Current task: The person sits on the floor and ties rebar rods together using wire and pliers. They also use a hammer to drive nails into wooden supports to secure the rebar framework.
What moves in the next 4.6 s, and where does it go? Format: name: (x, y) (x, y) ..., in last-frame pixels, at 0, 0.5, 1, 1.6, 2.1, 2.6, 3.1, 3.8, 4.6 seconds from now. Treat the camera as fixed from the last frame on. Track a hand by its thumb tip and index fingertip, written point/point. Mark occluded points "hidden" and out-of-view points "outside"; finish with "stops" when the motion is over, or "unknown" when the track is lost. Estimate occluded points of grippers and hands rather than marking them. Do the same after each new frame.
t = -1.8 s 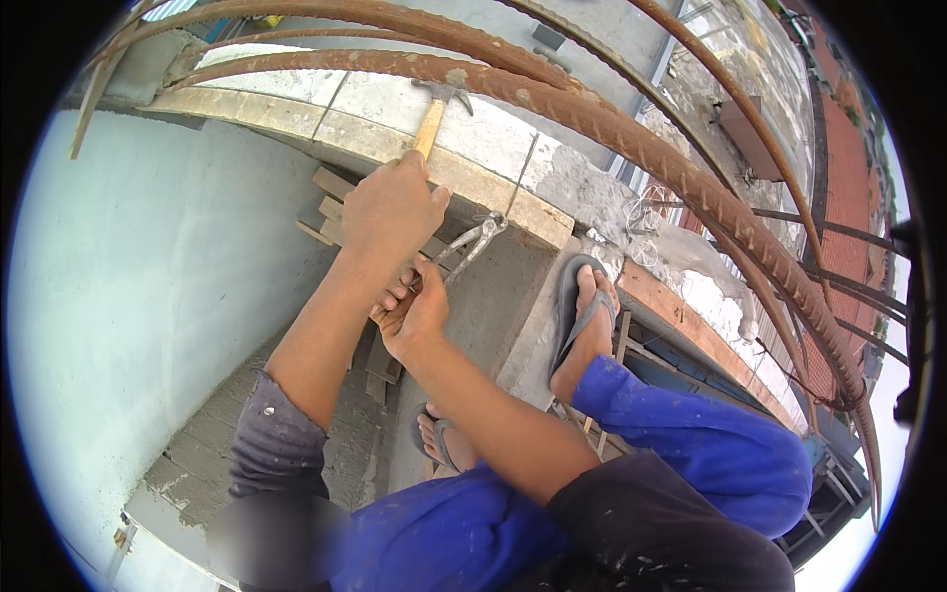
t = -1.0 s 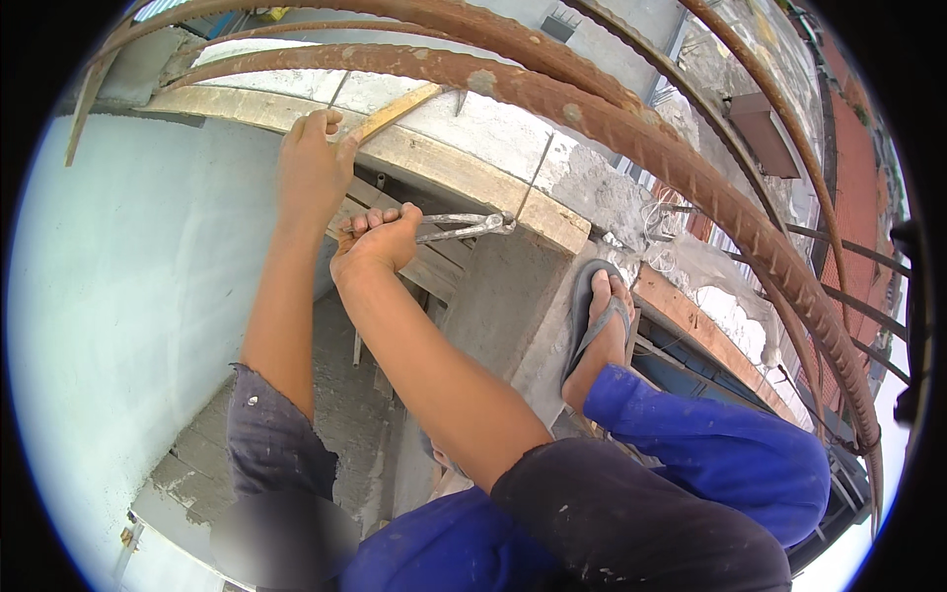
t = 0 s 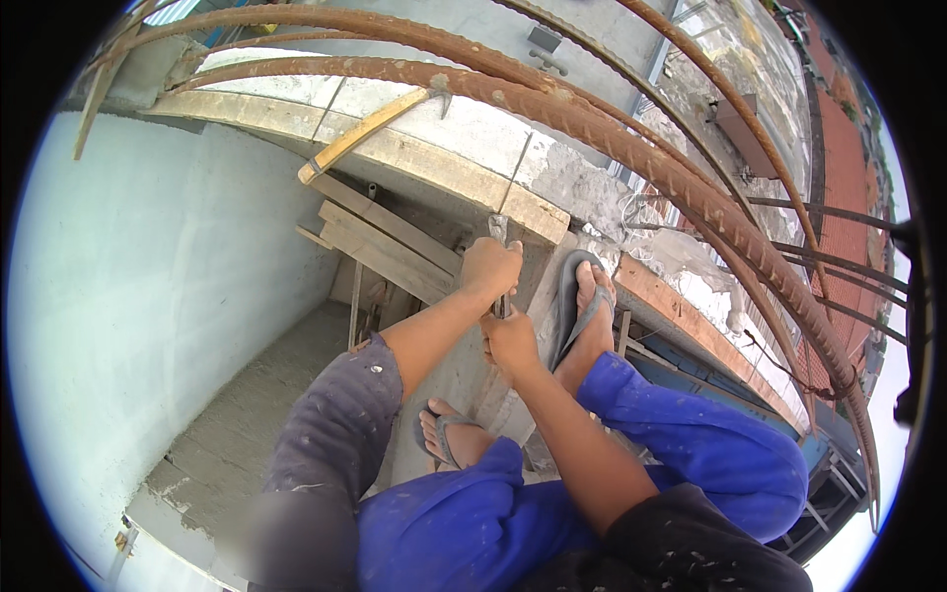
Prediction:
metal pincer pliers: (500, 266) (499, 271) (503, 285) (478, 313) (528, 303) (481, 176) (472, 141) (493, 166) (493, 166)
left hand: (521, 244)/(511, 269) (489, 197)/(470, 218) (459, 160)/(457, 180) (452, 231)/(460, 243) (474, 166)/(460, 177) (391, 303)/(397, 298) (441, 444)/(446, 446) (449, 440)/(457, 443) (428, 486)/(423, 493)
right hand: (474, 310)/(482, 315) (488, 304)/(478, 303) (499, 324)/(486, 316) (460, 350)/(443, 337) (548, 339)/(560, 338) (512, 204)/(530, 198) (492, 165)/(533, 146) (307, 185)/(321, 148) outside

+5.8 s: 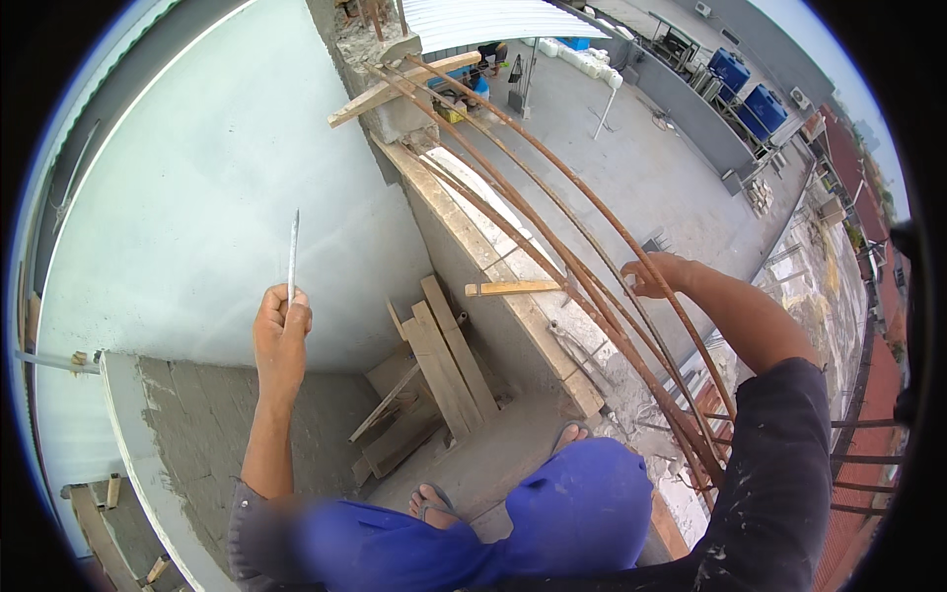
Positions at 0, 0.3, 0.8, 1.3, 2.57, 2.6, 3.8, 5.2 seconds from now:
claw hammer with wooden handle: (521, 287) (521, 287) (511, 296) (586, 264) (577, 247) (573, 252) (573, 274) (548, 164)
thin pointed steel rod: (293, 260) (429, 106) (424, 99) (436, 96) (419, 129) (419, 131) (412, 158) (506, 175)
left hand: (300, 300)/(304, 305) (449, 125)/(426, 146) (466, 126)/(438, 135) (485, 126)/(442, 126) (474, 158)/(434, 153) (472, 159)/(433, 154) (454, 179)/(421, 175) (508, 171)/(505, 176)
right hand: (628, 294)/(627, 277) (560, 293)/(557, 266) (552, 296)/(552, 287) (599, 276)/(606, 261) (559, 236)/(575, 237) (557, 238)/(573, 239) (561, 264)/(571, 253) (537, 171)/(544, 184)

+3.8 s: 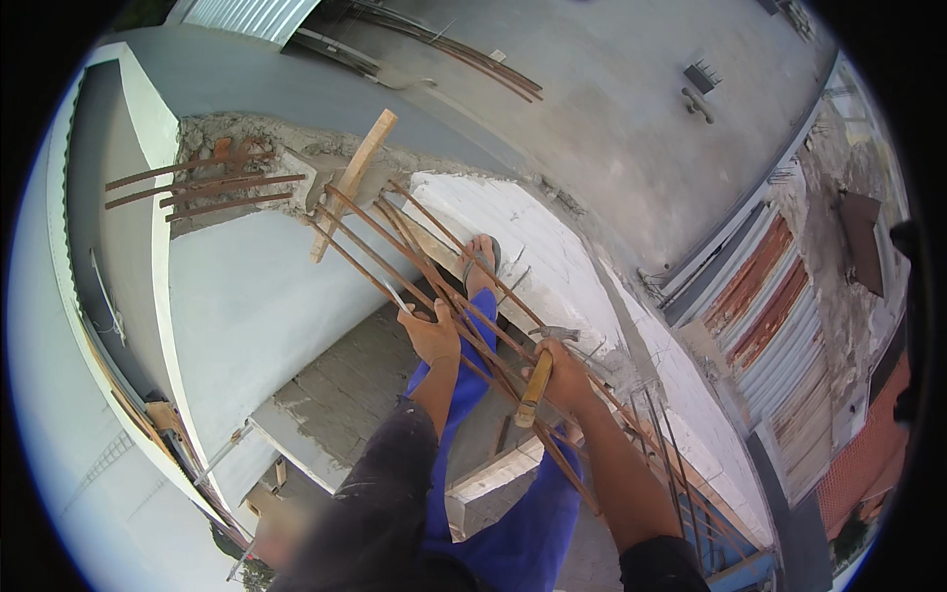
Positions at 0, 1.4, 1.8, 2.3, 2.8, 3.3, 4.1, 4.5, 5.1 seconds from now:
claw hammer with wooden handle: (539, 376) (519, 211) (511, 160) (513, 195) (505, 150) (513, 129) (517, 115) (501, 131) (516, 119)
thin pointed steel rod: (398, 299) (483, 225) (482, 190) (453, 167) (464, 164) (465, 165) stops
left hand: (437, 303)/(412, 307) (484, 226)/(484, 222) (473, 199)/(472, 201) (456, 173)/(457, 177) (457, 178)/(457, 183) (457, 179)/(456, 184) (458, 182)/(456, 190) (455, 185)/(453, 193) (456, 187)/(450, 196)
right hand: (528, 374)/(540, 350) (508, 245)/(519, 246) (500, 187)/(514, 196) (510, 221)/(524, 207) (510, 175)/(520, 154) (517, 147)/(527, 132) (515, 142)/(521, 130) (512, 142)/(518, 133) (508, 146)/(514, 138)

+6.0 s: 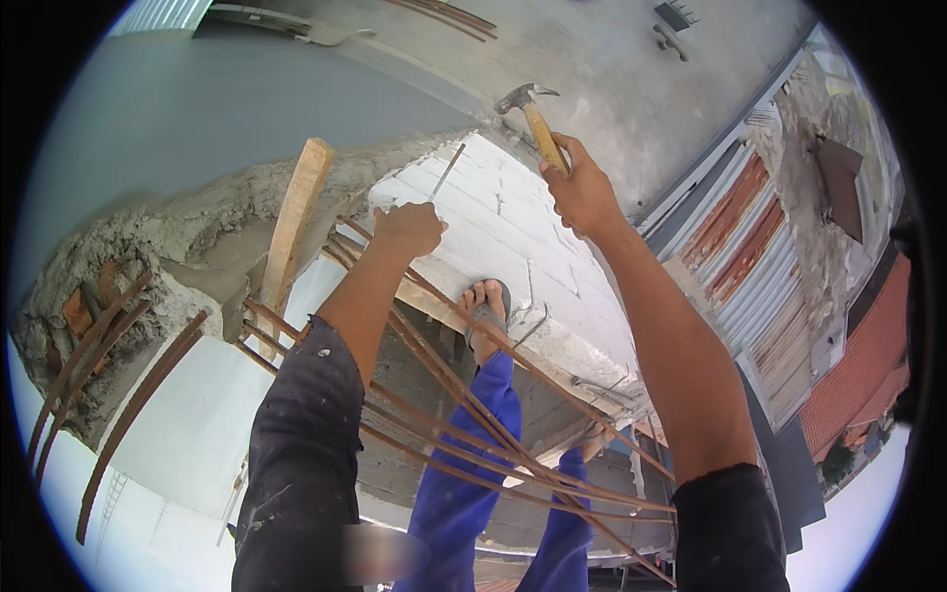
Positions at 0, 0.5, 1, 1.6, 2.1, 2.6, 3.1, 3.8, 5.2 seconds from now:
claw hammer with wooden handle: (546, 144) (549, 119) (599, 281) (696, 471) (701, 521) (671, 541) (686, 553) (675, 551) outside
left hand: (436, 222)/(422, 217) (373, 460)/(409, 439) outside unknown
right hand: (544, 166)/(554, 143) (543, 153)/(560, 126) (597, 318)/(611, 286) (685, 493)/(706, 463) (686, 542)/(705, 514) (660, 558)/(676, 533) (669, 570)/(690, 544) (661, 567)/(683, 542) outside

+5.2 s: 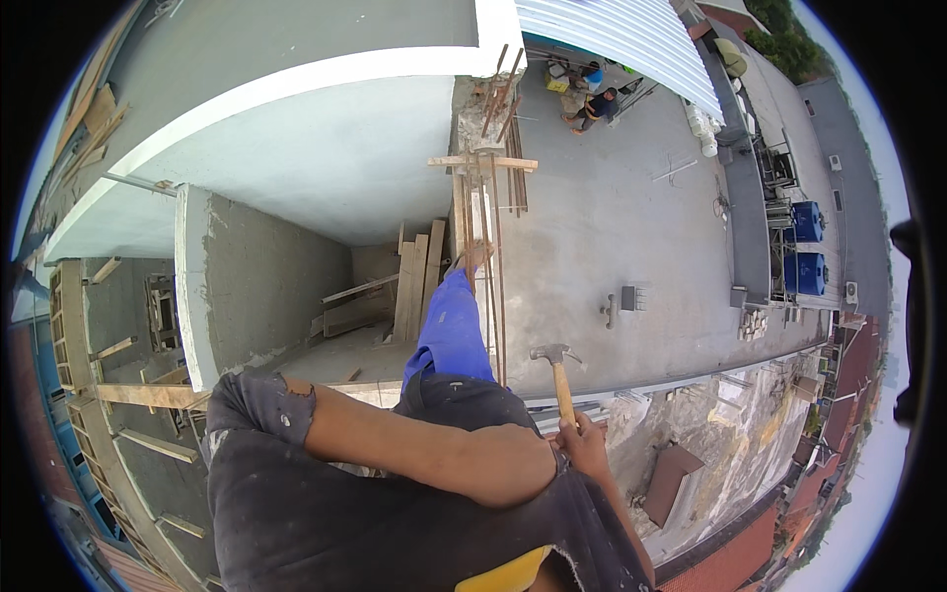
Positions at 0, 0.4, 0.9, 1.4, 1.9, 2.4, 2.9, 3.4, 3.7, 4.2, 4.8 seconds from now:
claw hammer with wooden handle: (564, 394) (554, 372) (535, 369) (544, 350) (559, 355) (570, 343) (565, 308) (565, 329) (577, 362) (562, 416) (548, 355)
handful of dark nails: hidden hidden (464, 487) (435, 340) (417, 340) (451, 301) (339, 378) hidden hidden hidden hidden
left hand: (519, 487)/(514, 479) (533, 475)/(528, 464) (457, 493)/(471, 487) (429, 311)/(448, 333) (418, 304)/(421, 322) (446, 277)/(458, 275) (333, 382)/(330, 375) (273, 351)/(283, 337) (484, 516)/(530, 498) (471, 424)/(466, 418) (463, 244)/(450, 244)
right hand: (562, 420)/(562, 416) (557, 431)/(552, 416) (540, 430)/(539, 413) (548, 398)/(542, 393) (554, 388)/(554, 394) (572, 369)/(573, 375) (573, 328)/(577, 332) (568, 347)/(575, 350) (573, 376)/(575, 384) (551, 420)/(547, 430) (540, 364)/(539, 366)

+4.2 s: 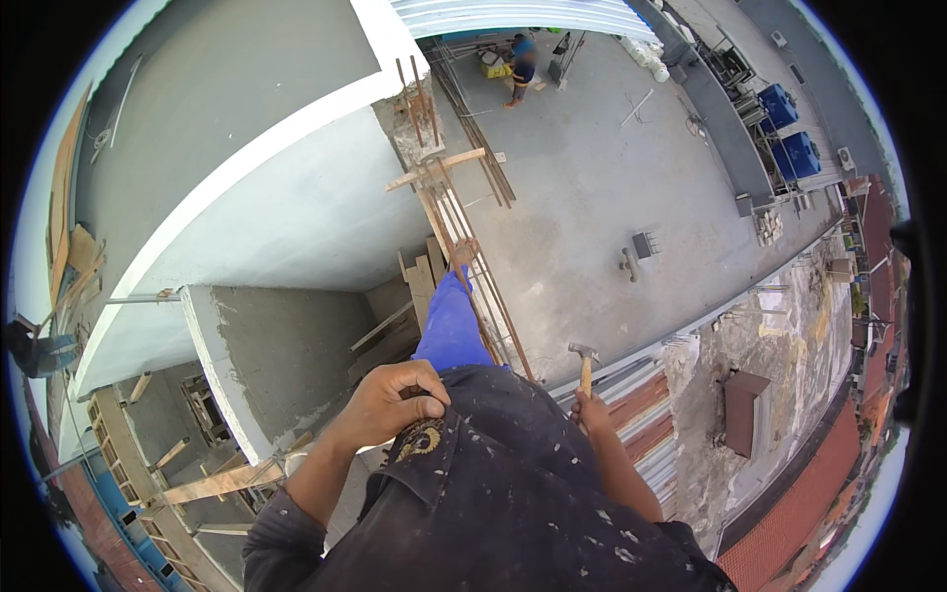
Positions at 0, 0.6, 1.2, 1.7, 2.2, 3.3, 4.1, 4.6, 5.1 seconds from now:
claw hammer with wooden handle: (586, 379) (554, 324) (521, 198) (519, 198) (511, 202) (503, 208) (517, 196) (496, 211) (500, 215)
left hand: (444, 405)/(444, 401) (435, 250)/(426, 254) (437, 190)/(410, 182) stops
right hand: (576, 386)/(577, 396) (548, 336)/(549, 338) (513, 204)/(524, 203) (510, 204)/(523, 202) (506, 210)/(518, 199) (499, 217)/(508, 211) (505, 209)/(519, 201) (497, 221)/(501, 213) (493, 220)/(506, 215)

